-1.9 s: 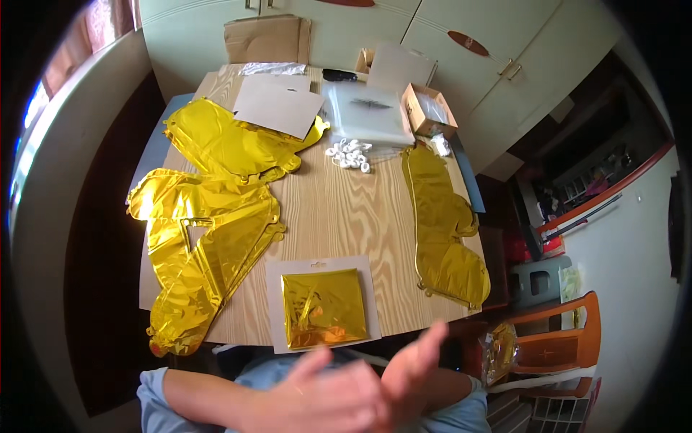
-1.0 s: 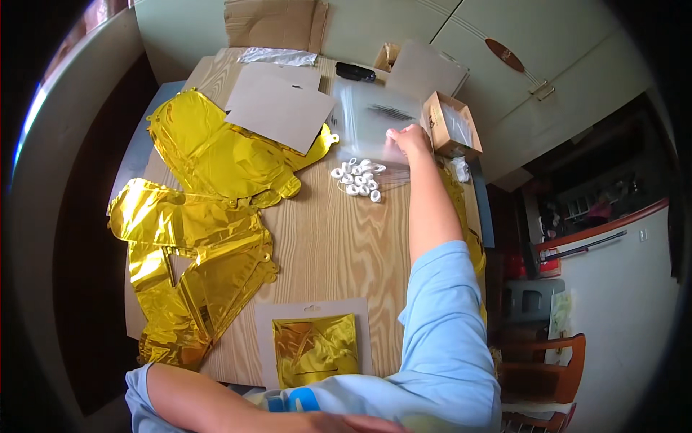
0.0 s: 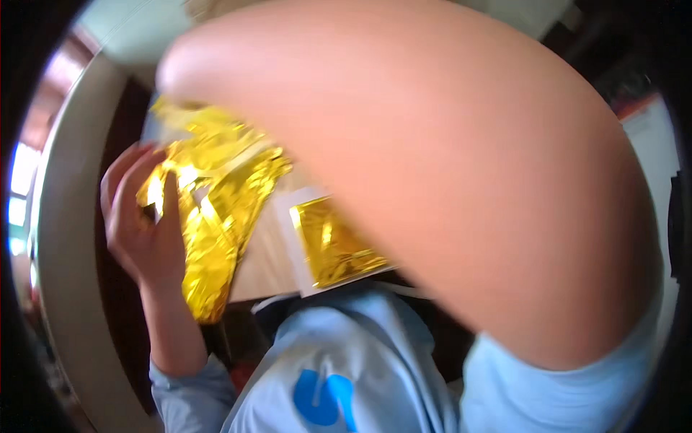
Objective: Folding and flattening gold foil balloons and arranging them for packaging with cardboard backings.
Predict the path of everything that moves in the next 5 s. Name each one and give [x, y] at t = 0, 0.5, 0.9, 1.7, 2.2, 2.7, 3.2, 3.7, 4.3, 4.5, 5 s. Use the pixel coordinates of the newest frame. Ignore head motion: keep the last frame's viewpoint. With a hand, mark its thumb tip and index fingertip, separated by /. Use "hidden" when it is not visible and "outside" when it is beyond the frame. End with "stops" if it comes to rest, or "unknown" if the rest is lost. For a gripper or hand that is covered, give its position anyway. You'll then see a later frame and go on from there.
folded gold balloon on cardboard backing: [330, 244] [330, 244] [328, 252] [403, 251] [359, 258] [345, 252] [342, 249] [335, 252] [316, 292] [343, 307] [341, 306]
clear plastic bag with warning text: [300, 54] [275, 155] [282, 158] [260, 169] [269, 189] [267, 195] [282, 187] [284, 206] [291, 252] [326, 271] [334, 291]
left hand: [168, 182]/[158, 162] [257, 165]/[257, 155] [260, 173]/[261, 161] [282, 202]/[275, 201] [290, 220]/[288, 217] [305, 239]/[296, 229] [315, 249]/[314, 233] [315, 279]/[320, 255] [270, 277]/[270, 245] [298, 289]/[297, 259] [287, 327]/[293, 304]
right hand: [220, 126]/[230, 113] [332, 184]/[342, 170] [338, 231]/[335, 197] [411, 286]/[414, 262] [382, 270]/[376, 261] [363, 274]/[356, 261] [358, 275]/[353, 263] [349, 278]/[343, 264] [388, 300]/[362, 290] [407, 259]/[385, 260] [397, 289]/[378, 293]

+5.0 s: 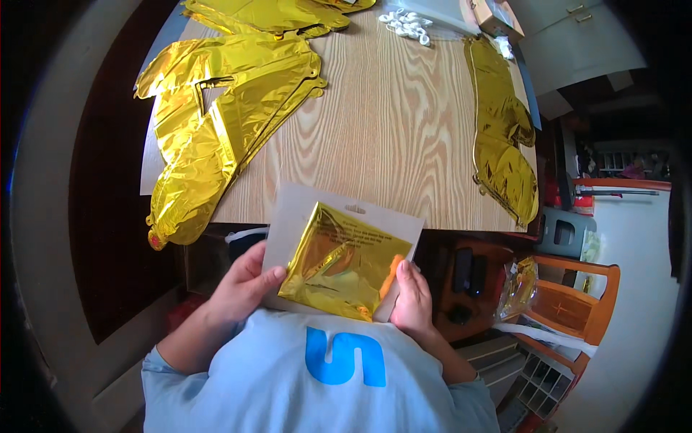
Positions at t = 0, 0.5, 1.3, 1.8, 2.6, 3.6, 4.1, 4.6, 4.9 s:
folded gold balloon on cardboard backing: [344, 260] [348, 220] [359, 201] [364, 194] [372, 184] [381, 181] [381, 185] [389, 189] [392, 197]
clear plastic bag with warning text: [348, 244] [346, 224] [356, 204] [361, 197] [370, 188] [378, 185] [380, 188] [388, 192] [391, 200]
left hand: [284, 268]/[295, 243] [299, 286]/[266, 206] [311, 266]/[291, 208] [310, 258]/[297, 209] [321, 252]/[305, 204] [369, 252]/[397, 216] [366, 248]/[391, 216] [392, 176]/[394, 136] [390, 174]/[397, 138]
right hand: [402, 260]/[381, 258] [402, 251]/[386, 244] [384, 273]/[394, 240] [386, 260]/[385, 245] [362, 258]/[348, 245] [382, 244]/[363, 243] [379, 248]/[362, 245] [375, 250]/[360, 245] [376, 253]/[360, 245]

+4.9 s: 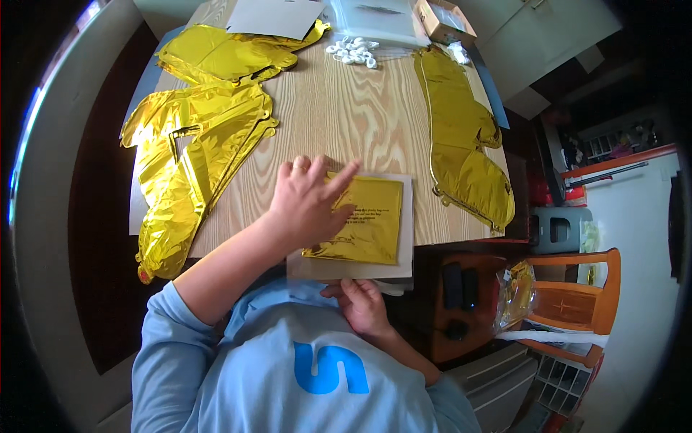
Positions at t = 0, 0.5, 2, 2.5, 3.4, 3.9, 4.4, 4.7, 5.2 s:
folded gold balloon on cardboard backing: [353, 222] [352, 220] [337, 227] [338, 227] [342, 234] [340, 237] [346, 237] [344, 239] [347, 230]
clear plastic bag with warning text: [351, 225] [351, 223] [336, 228] [337, 228] [341, 235] [339, 239] [344, 238] [343, 240] [346, 232]
left hand: [346, 200]/[349, 165] [349, 206]/[363, 172] [317, 175]/[305, 182] [319, 165]/[307, 174] [327, 177]/[318, 178] [325, 181]/[319, 183] [327, 182]/[321, 183] [325, 184]/[317, 182] [318, 169]/[319, 164]
right hand: [345, 278]/[330, 272] [348, 277]/[334, 271] [342, 283]/[329, 278] [341, 284]/[331, 275] [349, 285]/[338, 275] [350, 290]/[341, 275] [352, 292]/[343, 275] [351, 295]/[341, 280] [362, 287]/[348, 279]

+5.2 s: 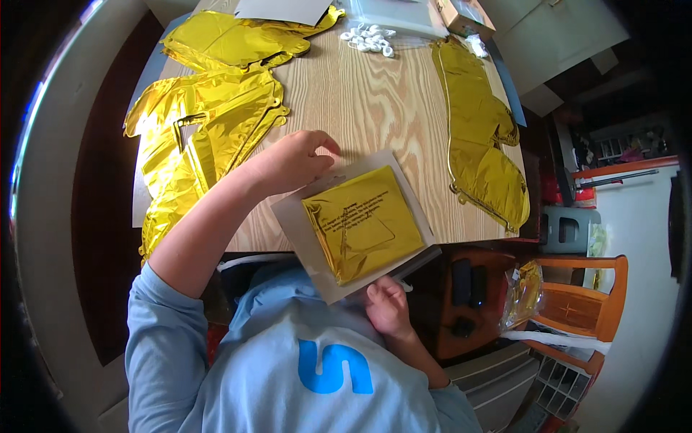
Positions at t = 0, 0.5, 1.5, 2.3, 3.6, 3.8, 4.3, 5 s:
folded gold balloon on cardboard backing: [359, 226] [343, 221] [326, 203] [320, 198] [322, 189] stops
clear plastic bag with warning text: [358, 228] [342, 222] [323, 204] [318, 198] [320, 189] stops
clear plastic straw: hidden hidden hidden hidden hidden hidden [416, 165] [340, 269]
left hand: [330, 162]/[331, 156] [321, 163]/[320, 147] [304, 264]/[311, 220] [297, 257]/[303, 219] [320, 249]/[330, 218] [321, 251]/[330, 219] [316, 247]/[318, 227] [314, 246]/[316, 233]
right hand: [372, 285]/[359, 277] [347, 278]/[342, 273] [364, 263]/[358, 260] [371, 242]/[375, 218] [414, 54]/[412, 53] [410, 54]/[405, 52] [431, 160]/[424, 143] [355, 295]/[346, 285]

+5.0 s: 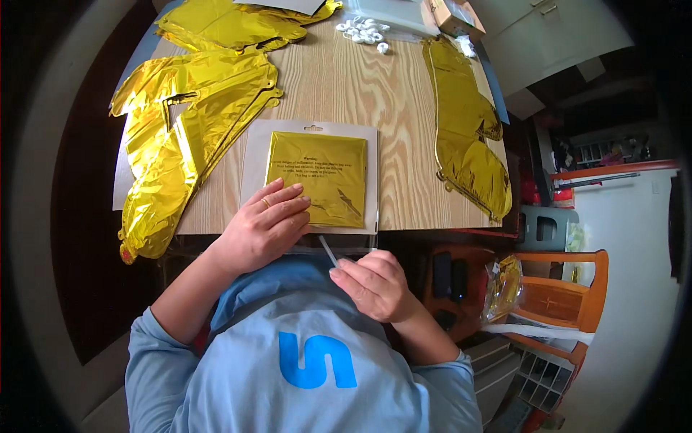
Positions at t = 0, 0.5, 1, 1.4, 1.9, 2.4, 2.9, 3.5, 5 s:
clear plastic straw: [330, 252] [367, 216] [364, 203] [371, 191] [374, 175] stops
thin adhesive liner strip: hidden hidden hidden hidden [371, 229] [376, 229] [336, 255] [323, 237] hidden
right hand: [345, 280]/[337, 268] [360, 251]/[363, 214] [363, 232]/[366, 209] [368, 228]/[372, 215] [378, 233]/[381, 223] [379, 233]/[387, 229] [355, 280]/[360, 276] [353, 238]/[360, 232] [360, 254]/[359, 232]

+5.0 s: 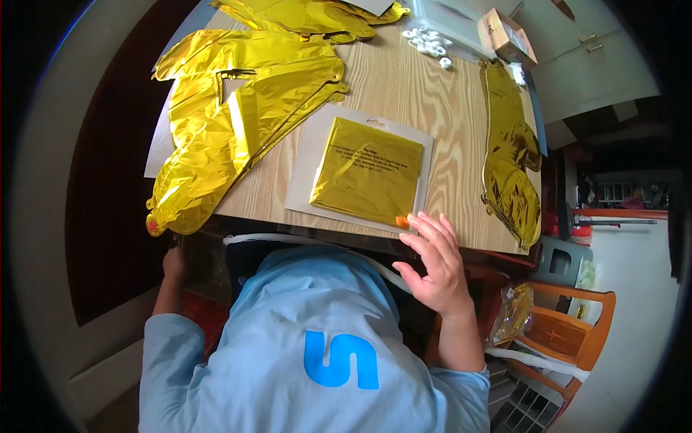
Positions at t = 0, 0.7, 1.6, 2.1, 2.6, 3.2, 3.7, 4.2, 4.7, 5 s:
folded gold balloon on cardboard backing: [365, 171] [368, 176] [377, 181] [363, 195] [425, 284] [549, 226] hidden hidden hidden hidden
clear plastic bag with warning text: [363, 171] [366, 175] [375, 181] [361, 195] [424, 281] [549, 226] hidden hidden hidden hidden
left hand: [194, 255]/[190, 252] [299, 238]/[313, 215] [335, 252]/[362, 235] [318, 234]/[333, 216] [358, 292]/[382, 289] [314, 219]/[329, 207] [317, 235]/[319, 216] [330, 233]/[341, 218] [252, 208]/[252, 194] [193, 231]/[187, 210]
right hand: [401, 262]/[405, 240] [396, 247]/[397, 228] [411, 226]/[413, 216] [426, 238]/[430, 229] [461, 262]/[446, 242] [555, 255]/[553, 250] [486, 198]/[486, 199] [573, 217]/[573, 211] outside unknown

